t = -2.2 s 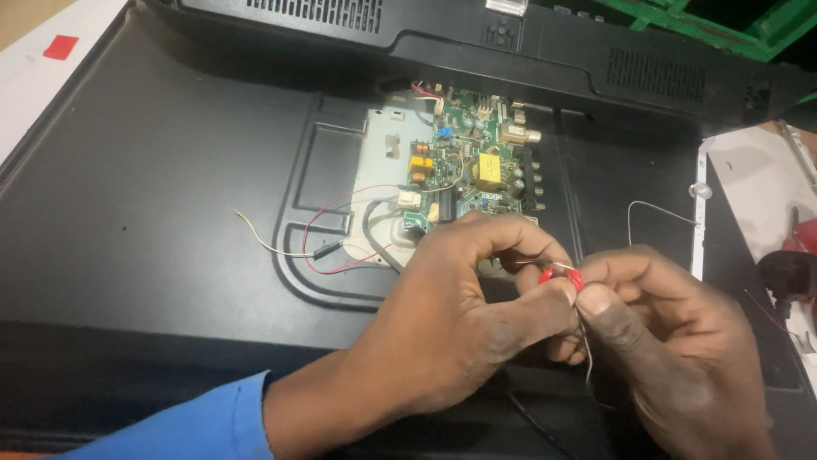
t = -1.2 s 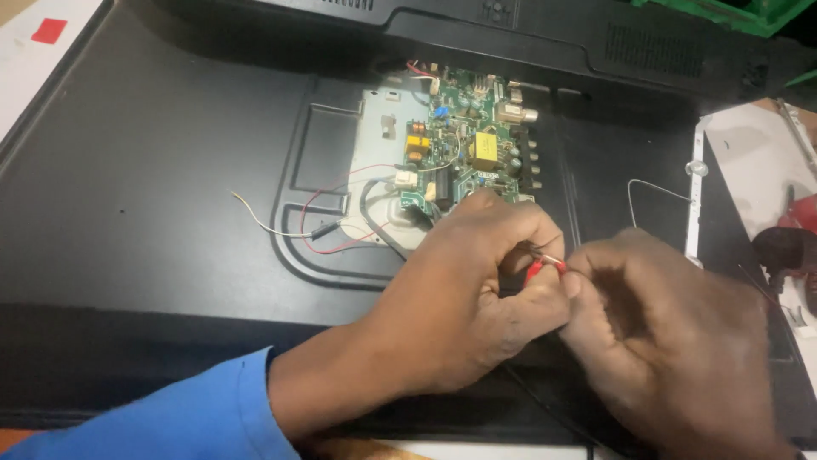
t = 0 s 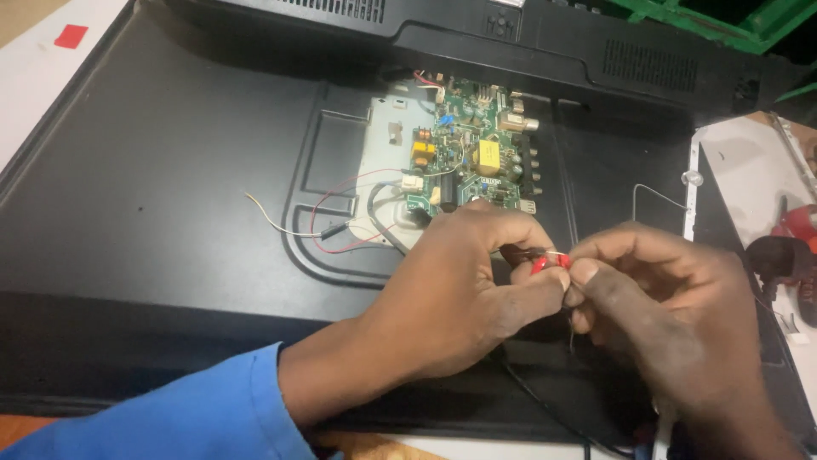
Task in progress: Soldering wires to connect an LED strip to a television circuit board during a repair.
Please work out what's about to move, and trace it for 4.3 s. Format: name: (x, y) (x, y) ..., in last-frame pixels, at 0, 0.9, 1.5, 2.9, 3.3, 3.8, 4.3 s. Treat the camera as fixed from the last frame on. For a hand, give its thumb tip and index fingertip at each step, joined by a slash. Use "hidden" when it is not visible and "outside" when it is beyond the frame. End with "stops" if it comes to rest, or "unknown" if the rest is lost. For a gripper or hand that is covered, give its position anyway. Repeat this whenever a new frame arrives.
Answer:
red tape piece with a short wire: (563, 261) (557, 272) (569, 279) hidden hidden (562, 268) hidden
left hand: (563, 285)/(535, 300) (574, 291)/(531, 322) (578, 299)/(559, 317) (569, 297)/(541, 319) (561, 288)/(537, 311) (571, 284)/(543, 305) (559, 301)/(528, 311)
right hand: (577, 262)/(565, 277) (569, 277)/(570, 291) (588, 272)/(581, 302) (562, 286)/(571, 289) (558, 272)/(554, 276) (580, 263)/(554, 279) (549, 297)/(557, 295)

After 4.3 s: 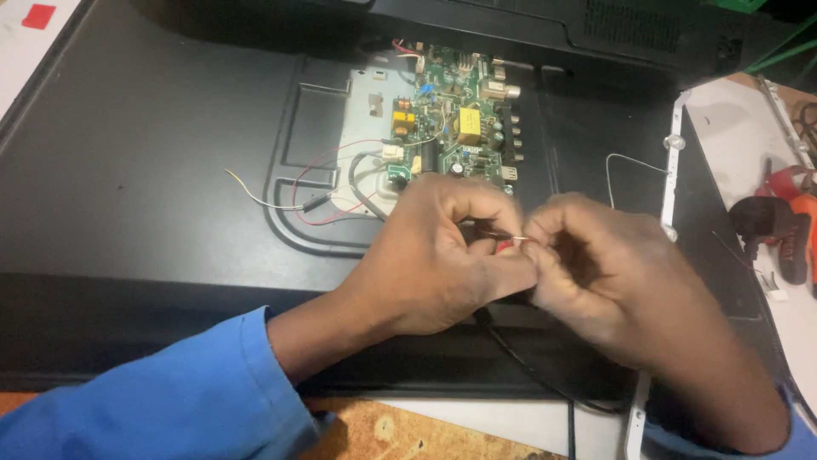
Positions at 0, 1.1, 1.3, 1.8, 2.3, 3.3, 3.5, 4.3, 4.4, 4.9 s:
red tape piece with a short wire: hidden (537, 232) (528, 248) (544, 226) (519, 227) (537, 220) (538, 222) (634, 187) (616, 192) (564, 214)
thin wire with red taped joint: (504, 245) (507, 222) (504, 238) hidden hidden hidden hidden hidden hidden (500, 230)
left hand: (529, 266)/(498, 276) (531, 232)/(484, 256) (525, 249)/(497, 265) (530, 208)/(505, 247) (518, 193)/(489, 232) (533, 215)/(531, 240) (528, 218)/(508, 242) (527, 207)/(514, 227) (537, 214)/(528, 223) (574, 275)/(545, 254)
right hand: (525, 265)/(533, 263) (550, 248)/(528, 215) (538, 256)/(531, 250) (564, 224)/(561, 245) (521, 263)/(526, 248) (545, 222)/(551, 194) (549, 214)/(563, 209) (654, 178)/(689, 161) (637, 183)/(675, 165) (583, 212)/(621, 208)

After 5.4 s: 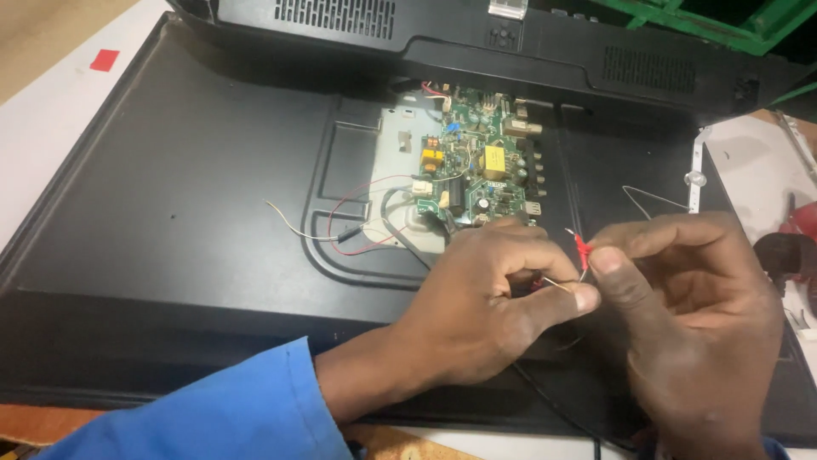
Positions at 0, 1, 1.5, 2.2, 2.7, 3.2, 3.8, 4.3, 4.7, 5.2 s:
red tape piece with a short wire: (583, 250) (813, 158) hidden hidden (774, 273) stops
thin wire with red taped joint: (536, 284) (532, 289) hidden hidden hidden hidden (652, 320) stops
thin white lead wire: hidden (576, 285) (576, 285) (576, 285) (576, 285) (644, 284) (764, 322) (731, 306) (738, 311) (748, 311)
left hand: (595, 296)/(572, 308) (593, 304)/(560, 317) (591, 299)/(568, 308) (583, 288)/(596, 284) (725, 394)/(707, 343) (812, 356)/outside outside outside outside outside
right hand: (598, 253)/(636, 255) (792, 164)/(781, 154) unknown

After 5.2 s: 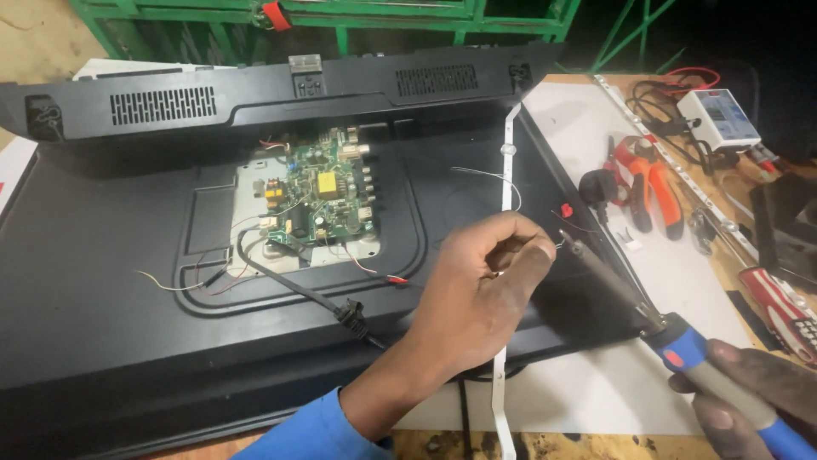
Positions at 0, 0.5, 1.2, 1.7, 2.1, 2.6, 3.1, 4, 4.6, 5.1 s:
blue and grey soldering iron: (689, 355) (680, 355) (706, 334) (634, 230) (633, 233) (656, 240) (664, 244) (646, 227) outside outside
thin white lead wire: (559, 244) (558, 243) (559, 237) (562, 254) (555, 256) (566, 277) (555, 274) (547, 263) (547, 288) (547, 310)
left hand: (546, 248)/(544, 274) (543, 246)/(543, 274) (547, 245)/(560, 260) (550, 262)/(555, 279) (538, 266)/(538, 284) (516, 255)/(516, 262) (498, 206)/(507, 222) (398, 274)/(428, 243) (402, 263)/(420, 249) (414, 270)/(421, 244)
right hand: (723, 345)/(672, 384) (709, 350)/(666, 393) (721, 344)/(679, 338) (567, 266)/(628, 216) (564, 265)/(628, 216) (583, 278)/(645, 227) (588, 271)/(667, 230) (586, 269)/(666, 212) outside outside

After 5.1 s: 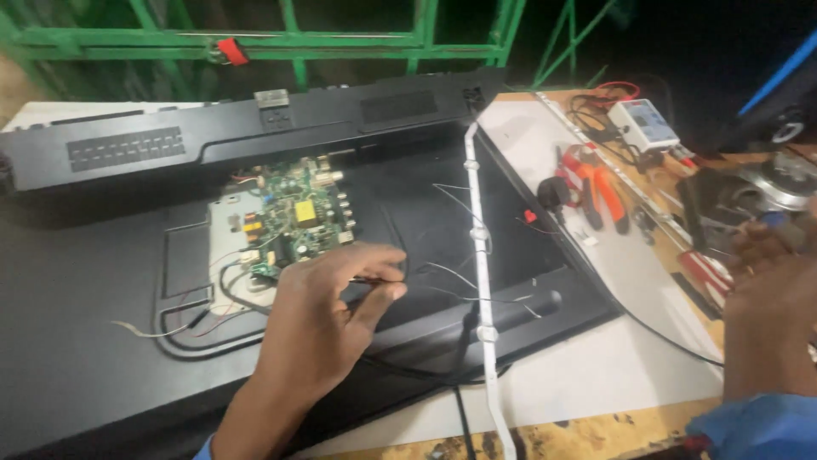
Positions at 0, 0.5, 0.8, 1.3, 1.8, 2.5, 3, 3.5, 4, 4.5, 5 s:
thin wire with red taped joint: hidden hidden hidden (370, 257) (340, 260) (340, 267) (337, 265) (350, 262) (346, 260) (339, 264) (336, 261)
left hand: (400, 285)/(404, 260) (389, 282)/(392, 228) (375, 273)/(359, 195) (357, 263)/(354, 214) (349, 264)/(349, 217) (322, 255)/(336, 210) (308, 255)/(311, 208) (316, 257)/(330, 217) (333, 261)/(332, 221) (331, 273)/(332, 231) (340, 271)/(306, 253)
right hand: (783, 225)/(765, 224) (715, 197)/(706, 196) (415, 296)/(409, 266) (427, 259)/(421, 271) (542, 192)/(540, 196) (390, 271)/(384, 295) (398, 274)/(385, 284) (401, 277)/(395, 273) (395, 271)/(384, 277) (386, 275)/(373, 289) (380, 275)/(373, 290)

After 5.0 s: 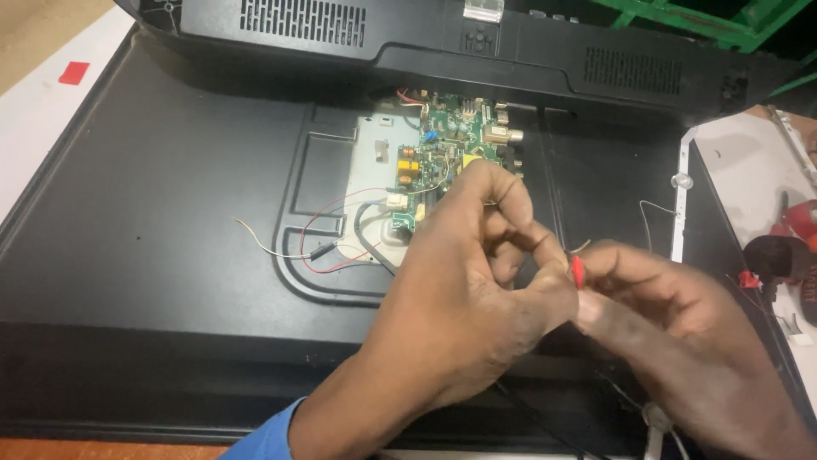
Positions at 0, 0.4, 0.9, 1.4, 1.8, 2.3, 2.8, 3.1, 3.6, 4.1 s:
thin wire with red taped joint: (577, 271) (572, 259) (561, 271) (558, 273) (575, 260) (563, 265) (561, 277) (560, 279) (561, 265) (564, 272)
left hand: (569, 284)/(529, 239) (566, 277)/(526, 226) (547, 280)/(543, 246) (549, 283)/(532, 255) (556, 267)/(520, 236) (553, 279)/(514, 239) (542, 312)/(505, 241) (547, 303)/(513, 236) (552, 281)/(487, 233) (561, 293)/(489, 233)
right hand: (577, 293)/(550, 303) (568, 291)/(539, 289) (558, 296)/(540, 293) (564, 296)/(529, 292) (578, 283)/(551, 309) (562, 293)/(541, 299) (570, 297)/(542, 328) (576, 297)/(543, 326) (566, 284)/(562, 274) (583, 274)/(560, 306)

